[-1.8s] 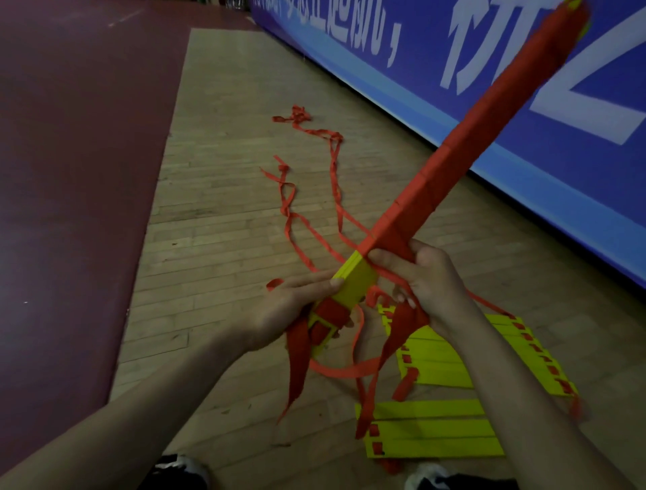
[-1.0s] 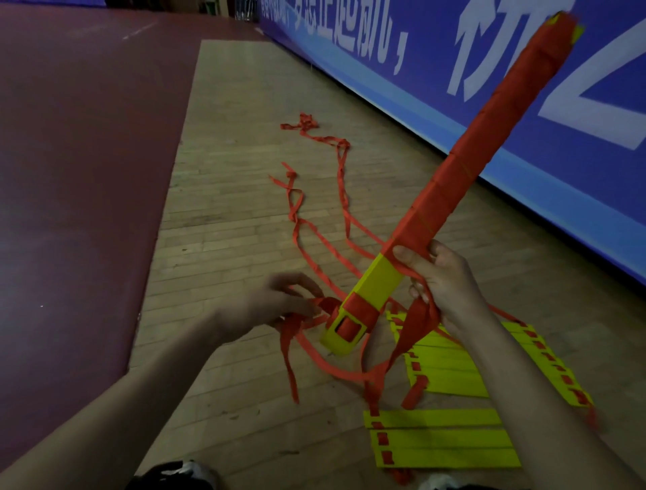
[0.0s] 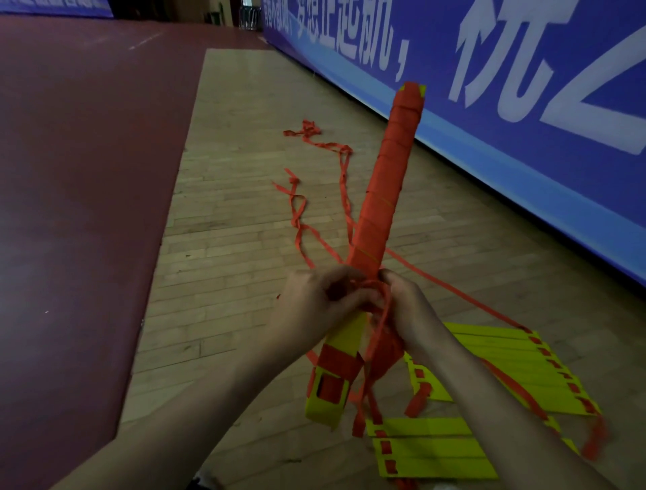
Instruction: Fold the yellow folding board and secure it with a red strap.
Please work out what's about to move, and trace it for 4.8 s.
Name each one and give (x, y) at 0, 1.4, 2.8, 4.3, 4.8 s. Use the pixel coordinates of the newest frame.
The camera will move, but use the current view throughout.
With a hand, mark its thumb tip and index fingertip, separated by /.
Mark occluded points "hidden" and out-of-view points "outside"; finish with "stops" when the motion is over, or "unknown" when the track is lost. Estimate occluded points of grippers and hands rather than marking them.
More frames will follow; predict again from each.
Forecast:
yellow slat bundle wrapped in red strap: (371, 242) (387, 242) (375, 266) (411, 236) (411, 249)
left hand: (375, 289)/(368, 280) (373, 298)/(368, 318) (367, 303)/(351, 328) unknown
right hand: (356, 281)/(352, 280) (367, 292)/(386, 313) (365, 299)/(382, 313) (365, 306)/(370, 301) (367, 274)/(376, 286)

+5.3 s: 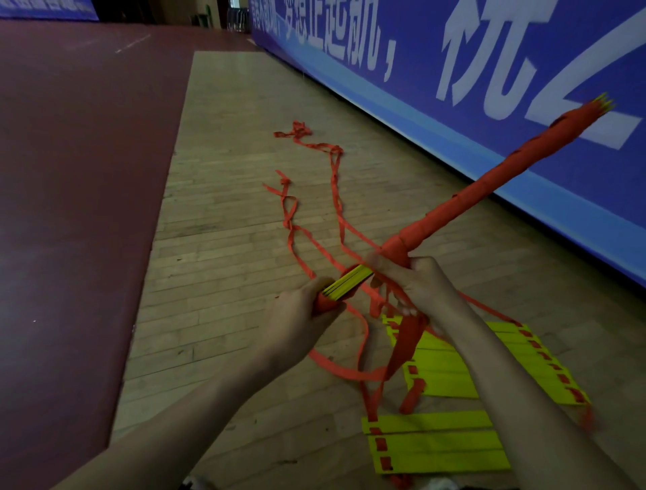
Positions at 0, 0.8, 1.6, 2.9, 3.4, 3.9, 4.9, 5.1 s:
yellow slat bundle wrapped in red strap: (439, 219) (418, 236) (408, 220) (390, 209) (407, 202) (428, 224) (421, 200) (426, 196)
left hand: (345, 302)/(342, 288) (331, 302)/(331, 291) (350, 318)/(357, 329) (331, 310)/(350, 242) (318, 296)/(343, 237) (317, 303)/(351, 246) (334, 326)/(343, 286) (352, 328)/(355, 306)
right hand: (365, 253)/(375, 282) (360, 301)/(363, 297) (357, 290)/(370, 289) (369, 272)/(362, 290) (366, 318)/(360, 283) (400, 252)/(382, 244) (368, 274)/(374, 294) (360, 275)/(385, 284)

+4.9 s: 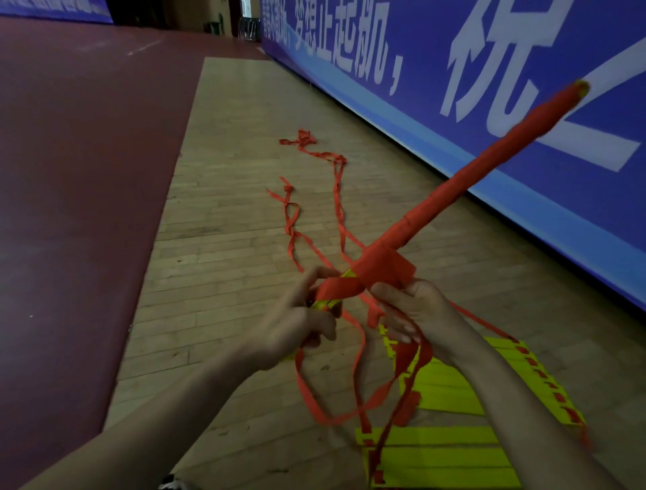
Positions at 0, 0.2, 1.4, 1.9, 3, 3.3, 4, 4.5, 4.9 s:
yellow slat bundle wrapped in red strap: (424, 214) (429, 210) (432, 187) (444, 179) (431, 190) (468, 197) (383, 206) (332, 286) (300, 332)
left hand: (334, 334)/(344, 295) (351, 337)/(355, 315) (354, 336)/(355, 313) (354, 316)/(342, 273) (348, 326)/(353, 304) (357, 312)/(347, 272) (358, 290)/(366, 321) (329, 313)/(350, 276) (319, 355)/(325, 324)
right hand: (370, 284)/(375, 304) (362, 284)/(386, 295) (367, 272)/(365, 274) (352, 263)/(362, 276) (350, 282)/(357, 280) (354, 288)/(360, 282) (352, 271)/(361, 282) (341, 321)/(343, 328) (338, 330)/(335, 352)

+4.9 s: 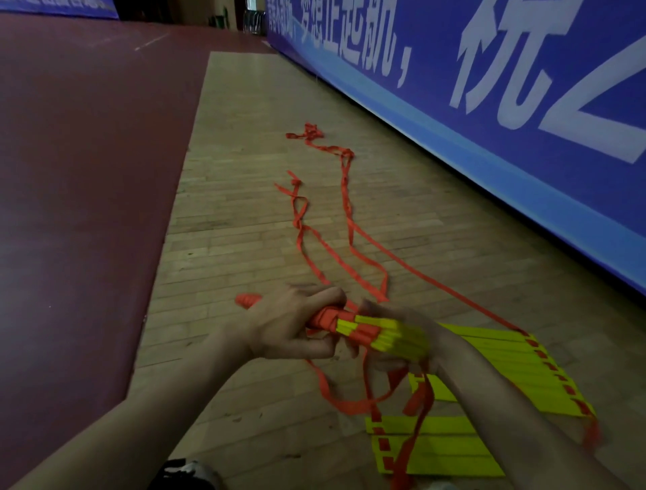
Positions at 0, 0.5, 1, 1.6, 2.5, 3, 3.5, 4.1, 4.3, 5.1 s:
yellow slat bundle wrapped in red strap: (318, 317) (288, 332) (296, 346) (281, 331) (280, 324) (247, 350) (284, 339) (281, 333) (285, 331) (260, 344)
left hand: (336, 339)/(342, 310) (345, 311)/(358, 280) (352, 333)/(375, 304) (337, 307)/(348, 290) (335, 292)/(331, 289) (356, 307)/(345, 282) (347, 304)/(338, 319) (344, 301)/(337, 308) (346, 301)/(339, 304) (359, 315)/(348, 281)
right hand: (357, 314)/(352, 337) (373, 283)/(352, 296) (340, 341)/(338, 325) (346, 307)/(337, 315) (364, 287)/(372, 310) (370, 269)/(386, 307) (368, 280)/(372, 313) (371, 310)/(367, 306) (370, 311)/(365, 310) (389, 261)/(399, 298)

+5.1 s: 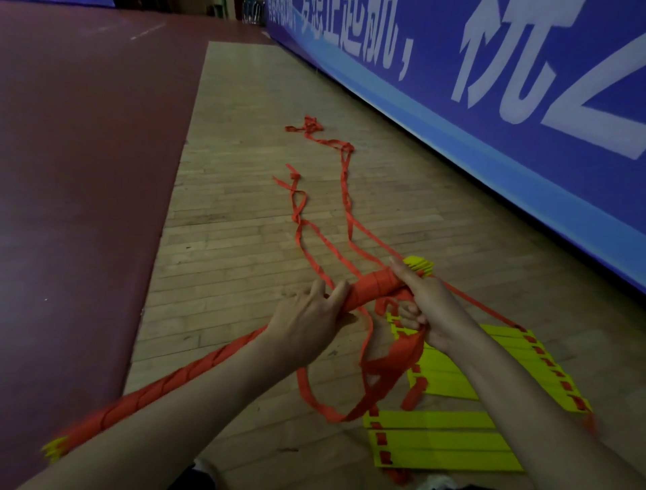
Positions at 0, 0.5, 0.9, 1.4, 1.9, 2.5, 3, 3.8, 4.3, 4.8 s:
yellow slat bundle wrapped in red strap: (257, 340) (286, 350) (276, 330) (252, 335) (283, 338) (283, 334) (283, 322) (291, 324) (286, 325) (280, 323)
left hand: (358, 311)/(347, 277) (349, 307)/(345, 331) (335, 311)/(331, 317) (342, 307)/(328, 295) (352, 322)/(331, 309) (334, 306)/(330, 318) (315, 273)/(312, 304) (355, 297)/(342, 287) unknown
right hand: (389, 257)/(399, 294) (380, 264)/(378, 302) (384, 306)/(381, 303) (370, 284)/(374, 303) (379, 265)/(394, 296) (378, 280)/(372, 296) (381, 295)/(385, 299) (385, 254)/(383, 274) (377, 288)/(372, 294) (379, 255)/(396, 301)

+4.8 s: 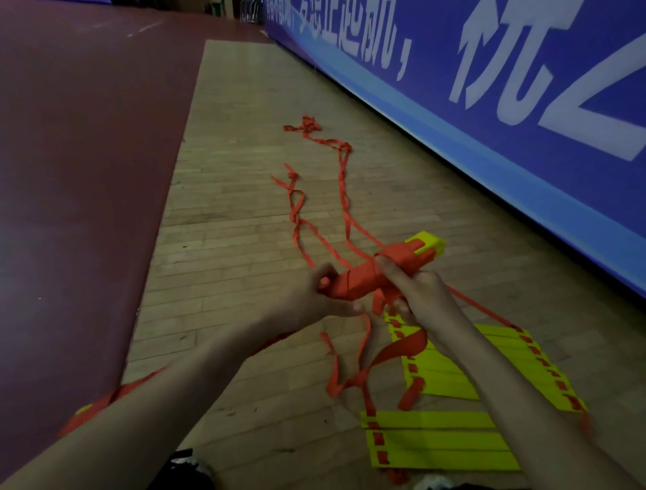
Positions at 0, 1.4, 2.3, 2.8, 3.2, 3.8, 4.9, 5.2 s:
yellow slat bundle wrapped in red strap: (278, 323) (303, 322) (305, 323) (315, 318) (324, 306) (309, 318) (320, 308) (314, 309)
left hand: (362, 304)/(344, 285) (365, 291)/(339, 306) (348, 275)/(348, 332) (365, 301)/(342, 284) (380, 294)/(352, 282) (352, 275)/(341, 323) (355, 278)/(343, 305) (336, 272)/(341, 331)
right hand: (377, 255)/(395, 302) (371, 266)/(385, 308) (389, 261)/(388, 288) (381, 265)/(388, 315) (399, 260)/(405, 277) (391, 255)/(381, 290) (388, 255)/(391, 279) (400, 246)/(393, 274)

